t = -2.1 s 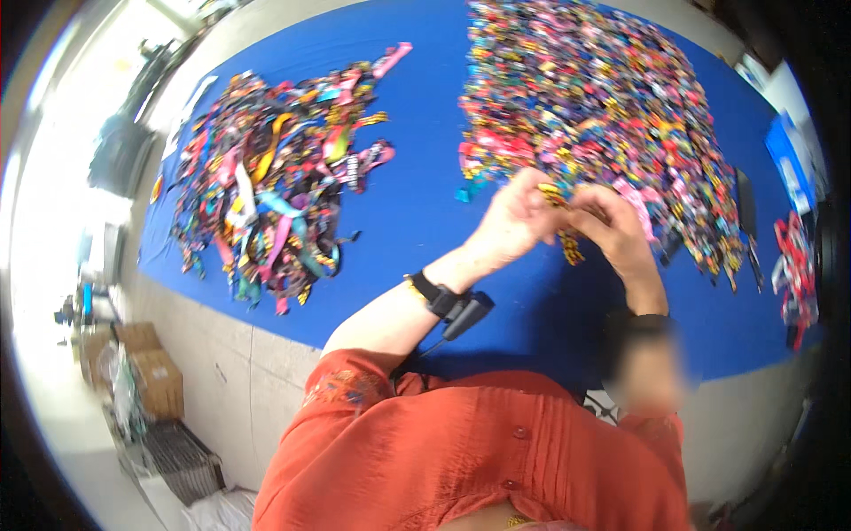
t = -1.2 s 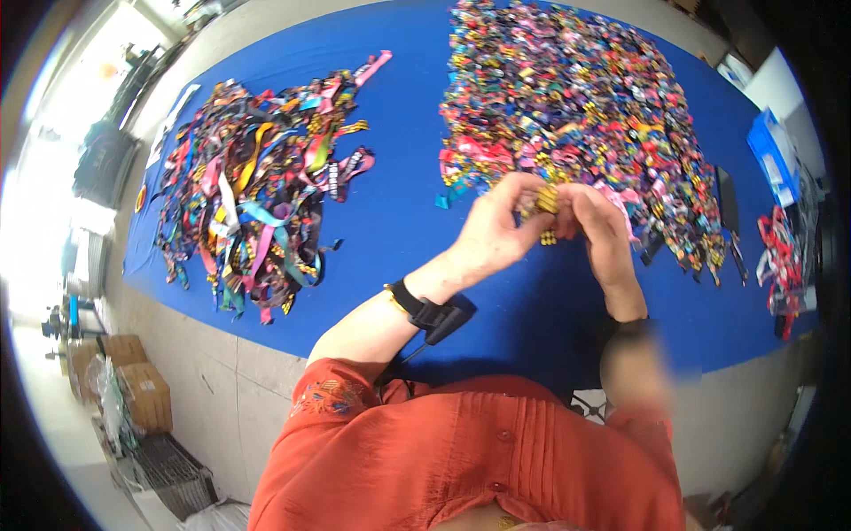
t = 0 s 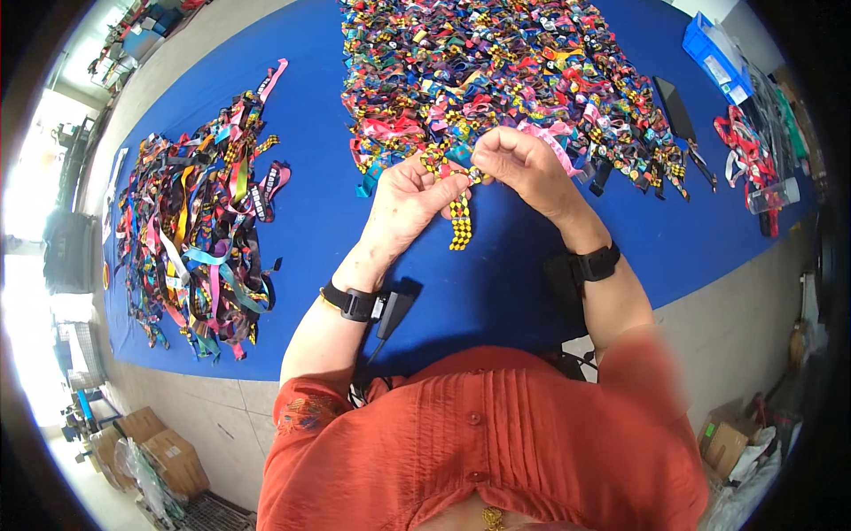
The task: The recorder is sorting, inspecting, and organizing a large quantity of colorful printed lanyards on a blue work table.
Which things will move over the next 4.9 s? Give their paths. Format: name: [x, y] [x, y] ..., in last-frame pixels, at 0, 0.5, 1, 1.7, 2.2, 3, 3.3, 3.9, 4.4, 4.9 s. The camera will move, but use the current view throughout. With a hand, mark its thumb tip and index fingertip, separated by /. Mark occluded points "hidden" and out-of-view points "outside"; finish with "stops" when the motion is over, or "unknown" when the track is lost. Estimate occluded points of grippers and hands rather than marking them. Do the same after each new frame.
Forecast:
yellow and black checkered lanyard: [457, 194] [482, 206] [459, 174] [488, 199] [475, 186] [474, 187] [502, 168] [550, 150] [549, 147] [547, 141]
left hand: [463, 182]/[464, 176] [480, 193]/[488, 192] [454, 166]/[449, 169] [485, 201]/[466, 198] [460, 187]/[450, 183] [464, 187]/[458, 183] [470, 193]/[471, 186] [480, 206]/[483, 194] [480, 210]/[486, 201] [480, 210]/[487, 200]
right hand: [475, 161]/[473, 161] [466, 167]/[467, 166] [465, 170]/[465, 161] [488, 194]/[488, 184] [472, 197]/[467, 186] [476, 179]/[474, 176] [510, 158]/[507, 151] [544, 144]/[546, 138] [552, 143]/[564, 137] [555, 140]/[570, 132]

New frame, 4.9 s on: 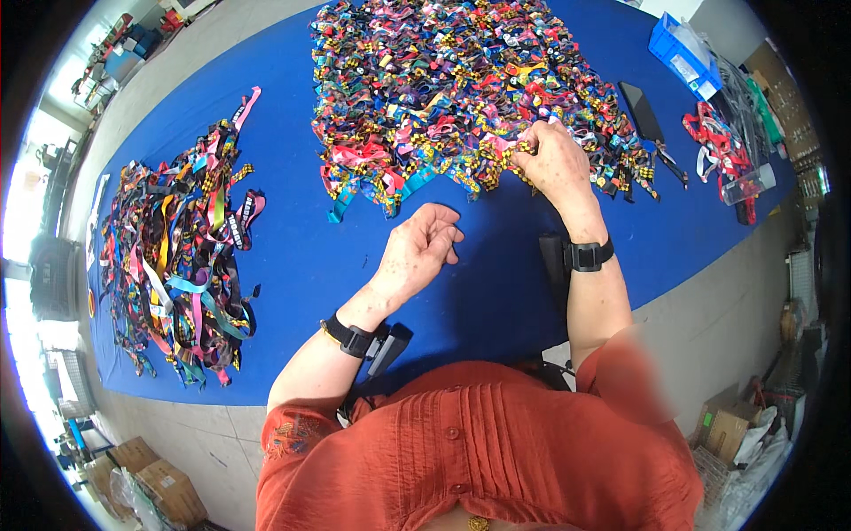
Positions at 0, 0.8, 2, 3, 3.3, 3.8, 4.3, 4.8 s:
tangled pile of loose lanyards: [178, 262] [178, 262] [178, 262] [178, 262] [178, 262] [178, 262] [165, 257] [148, 258]
left hand: [450, 230]/[456, 219] [450, 227]/[454, 225] [455, 229]/[457, 229] [455, 234]/[458, 227] [456, 229]/[458, 224] [344, 177]/[346, 176] [245, 199]/[229, 185] [204, 213]/[186, 203]
right hand: [522, 155]/[536, 146] [462, 237]/[473, 231] [466, 235]/[472, 231] [470, 235]/[477, 232] [470, 232]/[476, 229] [473, 229]/[479, 228] stops

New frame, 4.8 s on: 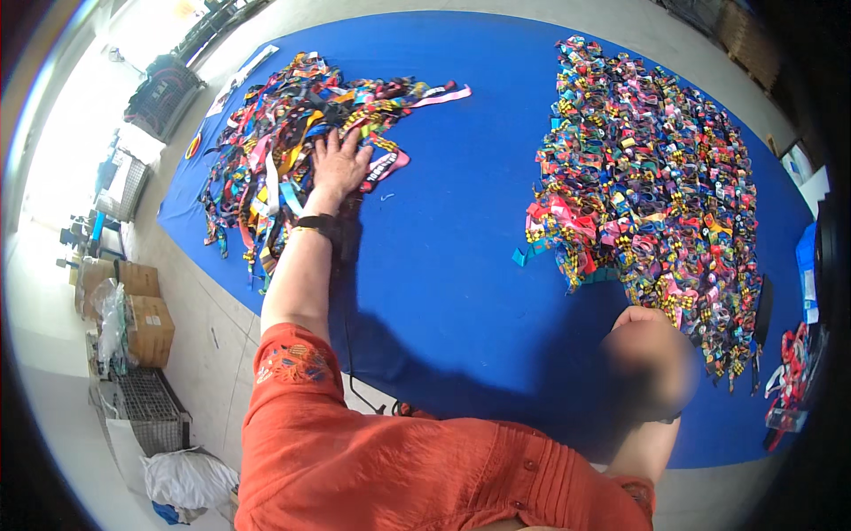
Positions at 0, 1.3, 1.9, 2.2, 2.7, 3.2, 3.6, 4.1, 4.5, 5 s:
pink printed lanyard: [383, 166] [366, 186] [489, 249] [494, 267] [517, 294] [481, 264] [344, 187] [353, 189] stops
dark blue cartoon-print lanyard: hidden hidden hidden hidden hidden hidden hidden hidden [301, 123] [554, 333]
left hand: [369, 149]/[355, 128] [418, 180]/[420, 175] [512, 293]/[512, 283] [508, 320]/[510, 306] [547, 363]/[547, 353] [433, 223]/[420, 219] [296, 165]/[292, 170] [311, 146]/[304, 149] [308, 117]/[303, 124] [548, 349]/[548, 342]
right hand: [611, 337]/[616, 338] [613, 325]/[616, 328] [603, 336]/[603, 333] [587, 349]/[586, 339] [557, 378]/[543, 341] [567, 348]/[569, 355] [575, 337]/[569, 336] [579, 337]/[572, 334] [574, 334]/[565, 332] [560, 363]/[545, 323]

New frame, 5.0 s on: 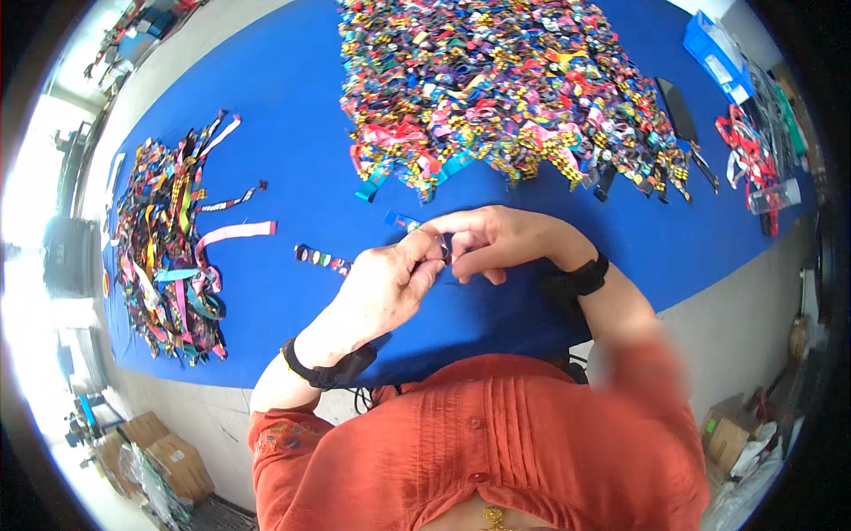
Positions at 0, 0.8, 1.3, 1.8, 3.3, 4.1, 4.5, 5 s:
dark blue cartoon-print lanyard: [432, 247] [458, 204] [471, 283] [457, 237] [422, 173] [424, 183] [423, 189] [449, 208]
left hand: [433, 264]/[429, 259] [385, 231]/[392, 229] [429, 292]/[432, 288] [449, 247]/[449, 235] [405, 178]/[412, 174] [423, 199]/[428, 193] [416, 185]/[422, 193] [449, 208]/[445, 215]
right hand: [456, 271]/[423, 243] [567, 177]/[531, 177] [488, 217]/[479, 212] [455, 253]/[465, 247] [439, 175]/[406, 161] [433, 198]/[412, 168] [443, 196]/[429, 161] [441, 191]/[437, 171]

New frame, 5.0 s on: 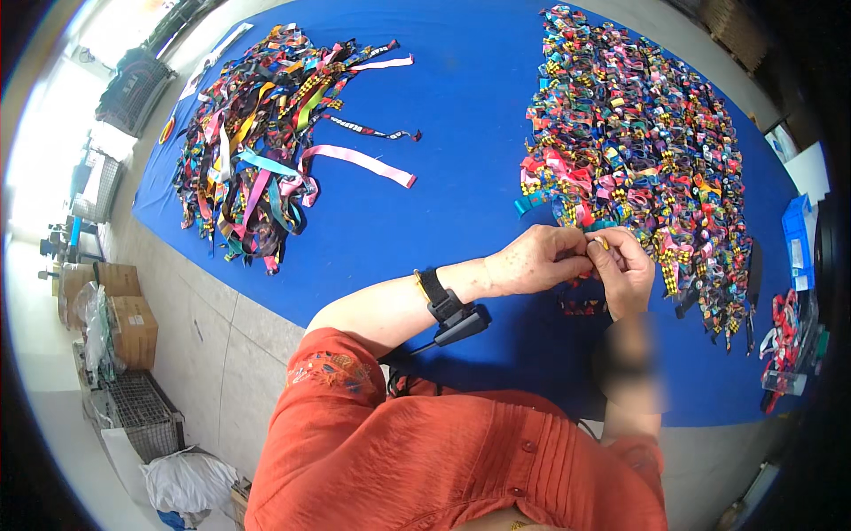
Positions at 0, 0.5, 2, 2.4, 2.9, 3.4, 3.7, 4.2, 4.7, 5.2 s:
dark blue cartoon-print lanyard: [588, 263] [561, 226] [576, 232] [581, 234] [577, 239] [579, 223] [576, 228] [572, 235] stops
left hand: [589, 264]/[579, 266] [561, 206]/[561, 210] [575, 231]/[583, 232] [580, 234]/[584, 242] [576, 234]/[581, 238] [562, 192]/[578, 186] [567, 202]/[575, 206] [573, 221]/[576, 225] [571, 216]/[569, 223] [574, 223]/[576, 227]
right hand: [591, 246]/[593, 228] [571, 253]/[569, 243] [590, 238]/[578, 237] [593, 235]/[584, 235] [596, 231]/[584, 232] [625, 223]/[612, 216] [620, 221]/[604, 221] [590, 234]/[583, 233] [594, 233]/[591, 232] [587, 238]/[586, 236]

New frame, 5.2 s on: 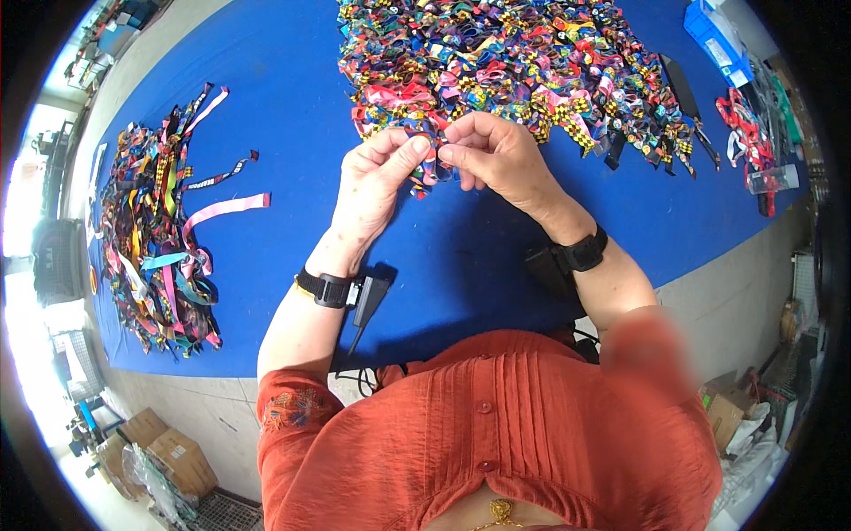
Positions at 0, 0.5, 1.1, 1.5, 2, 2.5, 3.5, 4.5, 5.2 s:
dark blue cartoon-print lanyard: [427, 158] [429, 146] [428, 149] [429, 140] [425, 144] [431, 143] [431, 153] [436, 147] [440, 149]
left hand: [420, 143]/[426, 145] [403, 131]/[405, 138] [409, 133]/[414, 138] [400, 131]/[413, 131] [406, 130]/[418, 134] [411, 136]/[420, 137] [414, 139]/[421, 138] [419, 134]/[426, 145] [414, 132]/[425, 141]
right hand: [446, 148]/[448, 146] [458, 127]/[455, 134] [449, 137]/[450, 137] [458, 123]/[455, 127] [450, 131]/[444, 140] [452, 129]/[450, 140] [449, 136]/[449, 135] [458, 128]/[454, 123] [456, 129]/[451, 127]

